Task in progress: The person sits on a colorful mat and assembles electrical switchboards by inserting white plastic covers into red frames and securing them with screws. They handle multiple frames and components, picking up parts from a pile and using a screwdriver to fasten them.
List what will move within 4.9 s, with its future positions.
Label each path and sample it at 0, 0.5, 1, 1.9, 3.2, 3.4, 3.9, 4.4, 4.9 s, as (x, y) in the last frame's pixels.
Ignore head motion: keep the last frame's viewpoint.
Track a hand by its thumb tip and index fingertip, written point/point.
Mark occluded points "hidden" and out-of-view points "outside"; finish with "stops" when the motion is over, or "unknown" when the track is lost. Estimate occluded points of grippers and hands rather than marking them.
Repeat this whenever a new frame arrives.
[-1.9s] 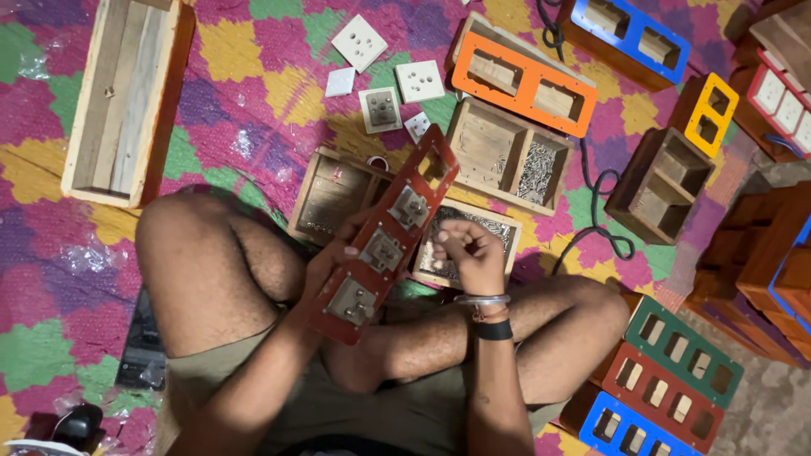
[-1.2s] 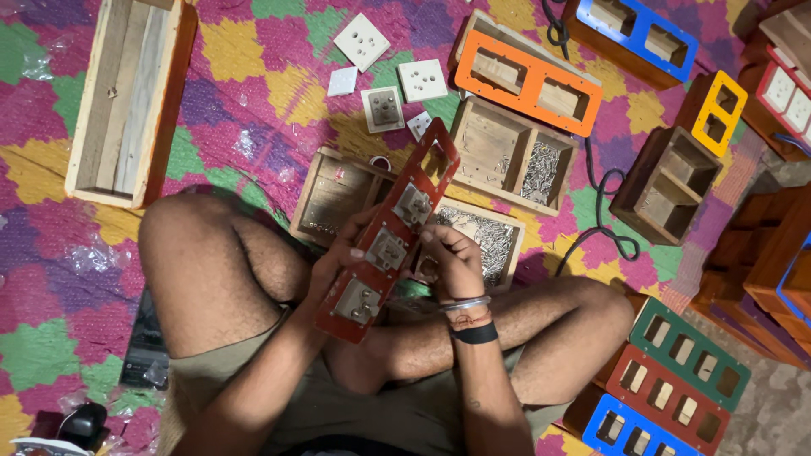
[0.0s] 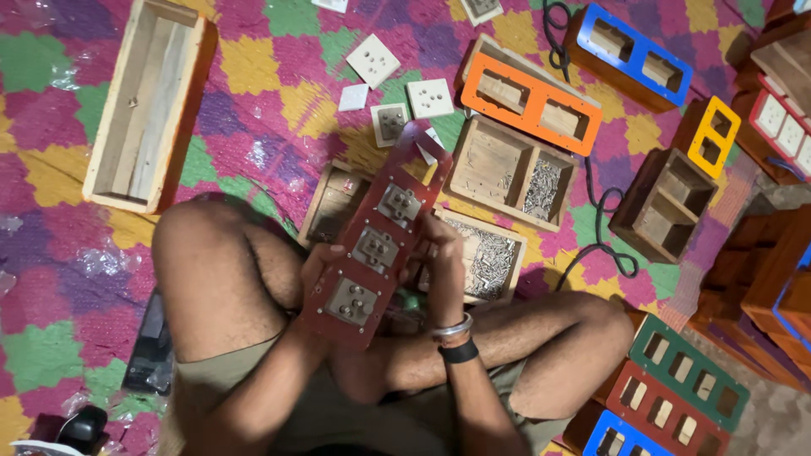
red switchboard frame with white sockets: (380, 236) (371, 235) (361, 232) (384, 240) (408, 261) stops
left hand: (340, 250)/(394, 225) (333, 247)/(384, 223) (323, 245)/(371, 215) (352, 254)/(377, 214) (392, 284)/(412, 235) (392, 283)/(412, 235) (389, 281)/(408, 234) (395, 286)/(415, 241) (395, 289)/(415, 241)
right hand: (447, 242)/(429, 229) (450, 238)/(418, 217) (440, 243)/(431, 246) (454, 247)/(459, 246) (430, 248)/(433, 239) (430, 246)/(433, 238) (424, 244)/(428, 238) (437, 235)/(453, 231) (435, 240)/(454, 230)

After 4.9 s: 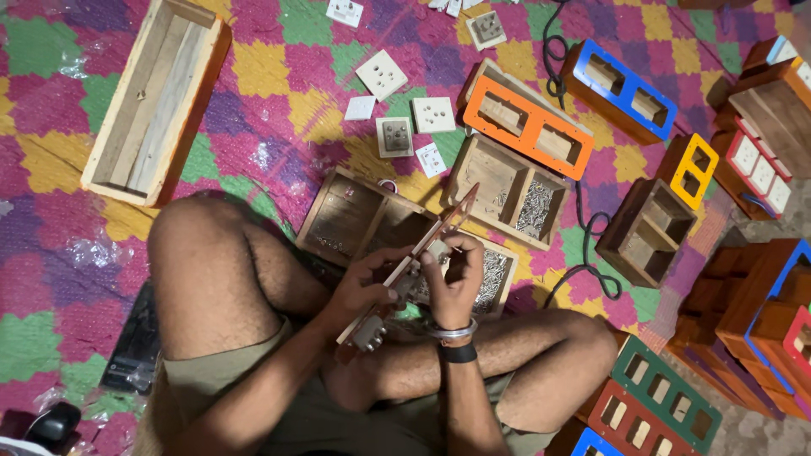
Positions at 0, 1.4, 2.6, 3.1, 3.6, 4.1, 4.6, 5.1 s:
red switchboard frame with white sockets: (405, 271) (359, 248) (386, 279) (378, 272) (361, 263) (362, 259) (363, 264) (365, 267)
white square socket plate: (433, 114) (433, 114) (453, 255) (448, 244) (432, 228) (430, 220) (433, 226) (434, 228)
left hand: (389, 298)/(412, 253) (383, 283)/(353, 203) (390, 314)/(390, 234) (409, 306)/(392, 225) (424, 276)/(397, 204) (418, 273)/(393, 199) (418, 279)/(397, 201) (416, 285)/(400, 204)
right hand: (432, 252)/(451, 244) (462, 165)/(456, 174) (457, 241)/(448, 223) (479, 238)/(467, 240) (458, 270)/(462, 261) (504, 267)/(505, 263) (476, 271)/(482, 263) (478, 253)/(477, 250)

